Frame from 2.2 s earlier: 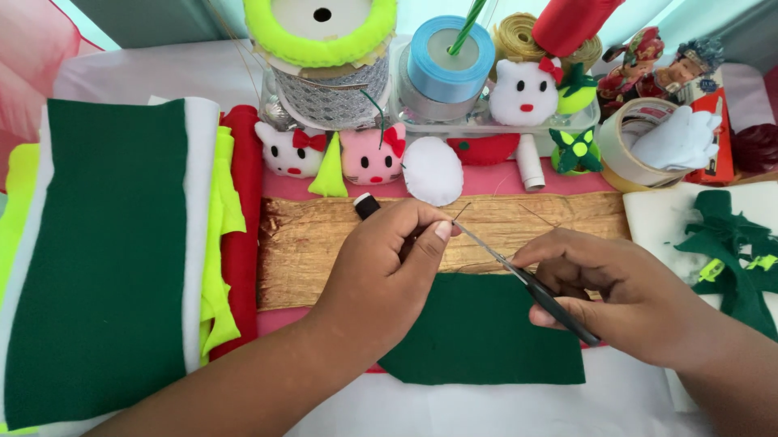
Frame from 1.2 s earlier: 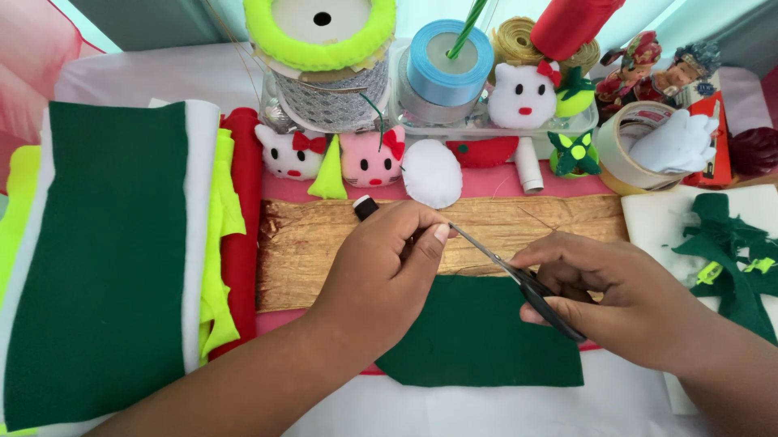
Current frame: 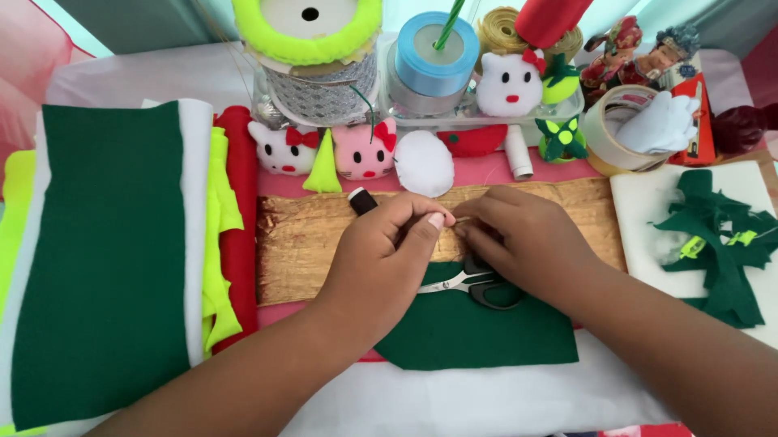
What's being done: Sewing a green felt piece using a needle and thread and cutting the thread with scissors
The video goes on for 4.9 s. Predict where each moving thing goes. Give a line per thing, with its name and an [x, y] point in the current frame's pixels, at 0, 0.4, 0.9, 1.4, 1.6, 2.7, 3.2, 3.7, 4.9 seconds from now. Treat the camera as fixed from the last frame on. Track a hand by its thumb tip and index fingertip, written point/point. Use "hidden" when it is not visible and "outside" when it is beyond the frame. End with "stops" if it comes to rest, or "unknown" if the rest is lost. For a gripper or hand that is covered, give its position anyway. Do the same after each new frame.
black thread spool: [362, 202] [362, 202] [362, 202] [362, 202] [362, 202] [362, 202] [373, 214] [381, 222] [477, 250]
left hand: [434, 219]/[452, 226] [433, 214]/[452, 223] [437, 218]/[456, 227] [452, 222]/[471, 223] [464, 232]/[490, 241] [293, 143]/[307, 146] [413, 222]/[440, 229] [358, 237]/[371, 217] [484, 274]/[486, 229]
right hand: [469, 226]/[456, 219] [458, 228]/[463, 225] [679, 154]/[702, 171] [686, 159]/[721, 117] [586, 189]/[579, 183] unknown

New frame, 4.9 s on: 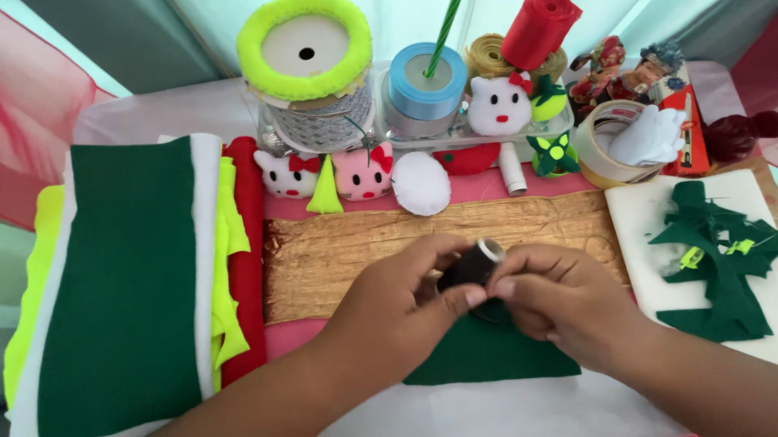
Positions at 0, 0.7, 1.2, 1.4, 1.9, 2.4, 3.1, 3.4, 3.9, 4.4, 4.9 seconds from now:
black-handled scissors: [489, 311] [489, 311] [489, 311] [489, 311] [489, 311] [489, 311] [489, 311] [489, 311] [489, 311] [467, 305] [527, 282]
black thread spool: [472, 266] [392, 203] [426, 227] [495, 320] [486, 284] [471, 275] [509, 184] [505, 189] [506, 174] stops
left hand: [476, 290]/[478, 246] [403, 215]/[400, 193] [429, 242]/[423, 213] [475, 323]/[488, 302] [456, 313]/[473, 307] [466, 291]/[466, 272] [459, 295]/[469, 264] [462, 298]/[474, 274] [450, 300]/[457, 273] [433, 320]/[422, 288] [420, 306]/[411, 301]
right hand: [499, 285]/[499, 291] [541, 254]/[528, 289] [595, 282]/[570, 278] [608, 240]/[582, 236] [524, 321]/[507, 312] [536, 307]/[509, 293] [519, 212]/[542, 188] [506, 210]/[547, 205] [499, 202]/[542, 211] [489, 288]/[480, 251] [552, 262]/[556, 256]

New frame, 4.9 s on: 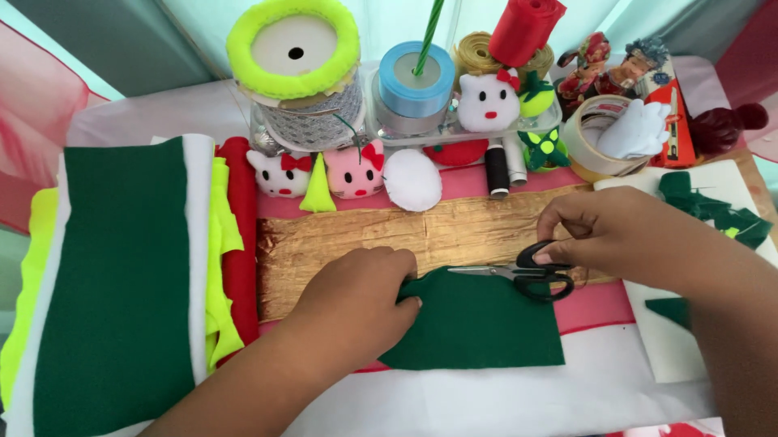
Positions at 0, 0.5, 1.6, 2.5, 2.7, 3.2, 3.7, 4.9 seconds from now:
black-handled scissors: [515, 273] [533, 226] [493, 235] stops
folded green felt piece with rounded end: [472, 320] [472, 310] [444, 269] [435, 251] [432, 251] [476, 273] [471, 273] [450, 235]
left hand: [413, 301]/[405, 296] [418, 284]/[432, 270] [409, 262]/[419, 244] [447, 250]/[475, 248] [439, 263]/[447, 245] [487, 312]/[501, 289] [455, 258]/[462, 215] [442, 253]/[444, 232]
right hand: [543, 256]/[547, 251] [563, 211]/[561, 208] [526, 243]/[514, 222] [496, 330]/[484, 315] [470, 365]/[458, 335] [508, 273]/[489, 253] [521, 245]/[530, 274] [548, 246]/[534, 272]

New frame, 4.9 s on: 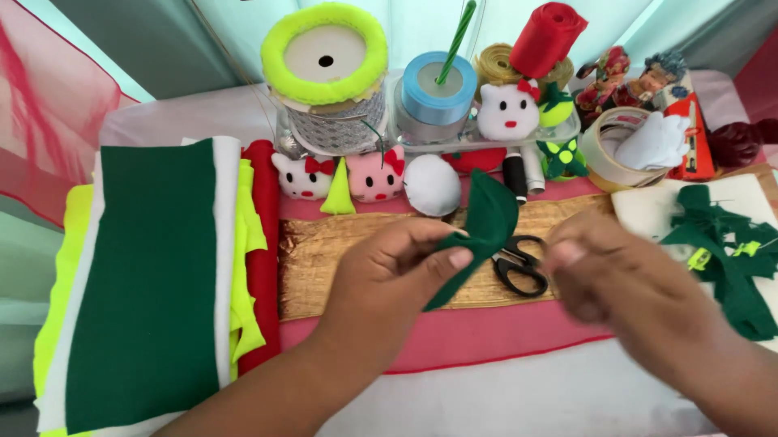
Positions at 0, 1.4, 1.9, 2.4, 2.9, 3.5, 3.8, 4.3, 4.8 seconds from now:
folded green felt piece with rounded end: [477, 237] [478, 248] [485, 250] [482, 242] [541, 275] [524, 268] [510, 260] [504, 269] [504, 270]
sewing needle with thread: hidden [557, 236] [571, 236] [585, 236] [599, 236] [556, 231] [552, 220] [546, 228] [537, 221]
left hand: [461, 256]/[463, 236] [411, 215]/[417, 213] [436, 240]/[441, 236] [441, 248]/[443, 239] [430, 238]/[434, 234] [443, 245]/[454, 255] [428, 251]/[448, 205] [426, 270]/[445, 243] [427, 268]/[441, 221]
right hand: [565, 253]/[550, 278] [573, 244]/[576, 252] [643, 262]/[618, 286] [548, 314]/[526, 318] [611, 227]/[619, 253] [582, 222]/[584, 248] [581, 216]/[575, 234] [574, 220]/[559, 246] [556, 214]/[544, 230]

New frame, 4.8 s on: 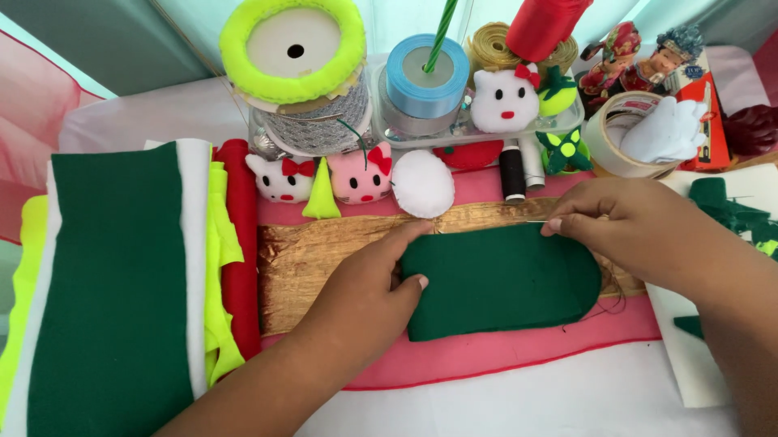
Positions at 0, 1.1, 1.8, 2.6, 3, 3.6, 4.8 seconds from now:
folded green felt piece with rounded end: [501, 280] [491, 291] [496, 326] [492, 322] [492, 322] [494, 320] [498, 217]
sewing needle with thread: [537, 222] [539, 258] [536, 287] [568, 210] [557, 269] [558, 274] [642, 182]
left hand: [417, 279]/[433, 225] [405, 284]/[429, 237] [424, 305]/[428, 291] [406, 312]/[410, 294] [405, 312]/[412, 295] [403, 310]/[411, 288] [393, 231]/[403, 208]
right hand: [557, 215]/[545, 231] [561, 242]/[552, 278] [550, 279]/[551, 301] [593, 207]/[580, 228] [573, 259]/[577, 282] [570, 261]/[574, 286] [672, 186]/[653, 196]

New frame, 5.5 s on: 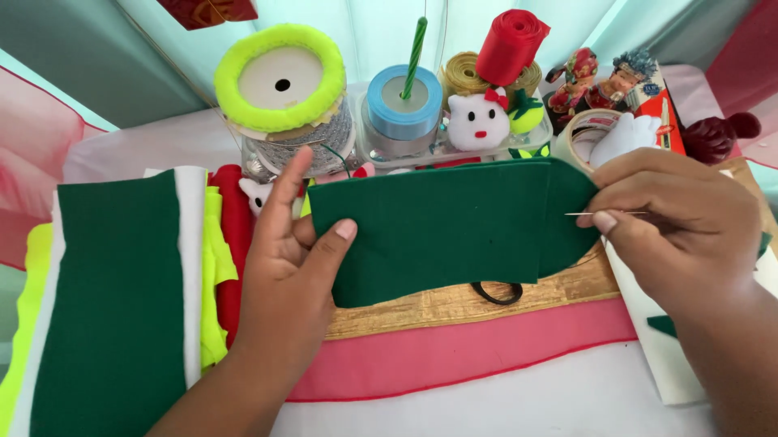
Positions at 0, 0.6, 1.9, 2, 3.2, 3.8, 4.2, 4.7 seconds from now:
folded green felt piece with rounded end: [452, 228] [449, 232] [450, 237] [460, 237] [488, 241] [491, 245] stops
sewing needle with thread: [583, 214] [575, 206] hidden hidden [484, 308] [478, 316] [484, 329] [483, 333]
left hand: [347, 227]/[314, 155] [331, 217]/[340, 226] [407, 272]/[420, 268] [422, 291]/[437, 277] [451, 306]/[450, 298] [457, 317]/[453, 303] [464, 325]/[464, 311] [462, 325]/[466, 312]
right hand: [596, 202]/[589, 217] [597, 200]/[581, 212] [566, 285]/[545, 295] [544, 316]/[522, 320] [508, 314]/[490, 294] [492, 331]/[485, 332] [494, 344]/[491, 347] [491, 349]/[488, 354]

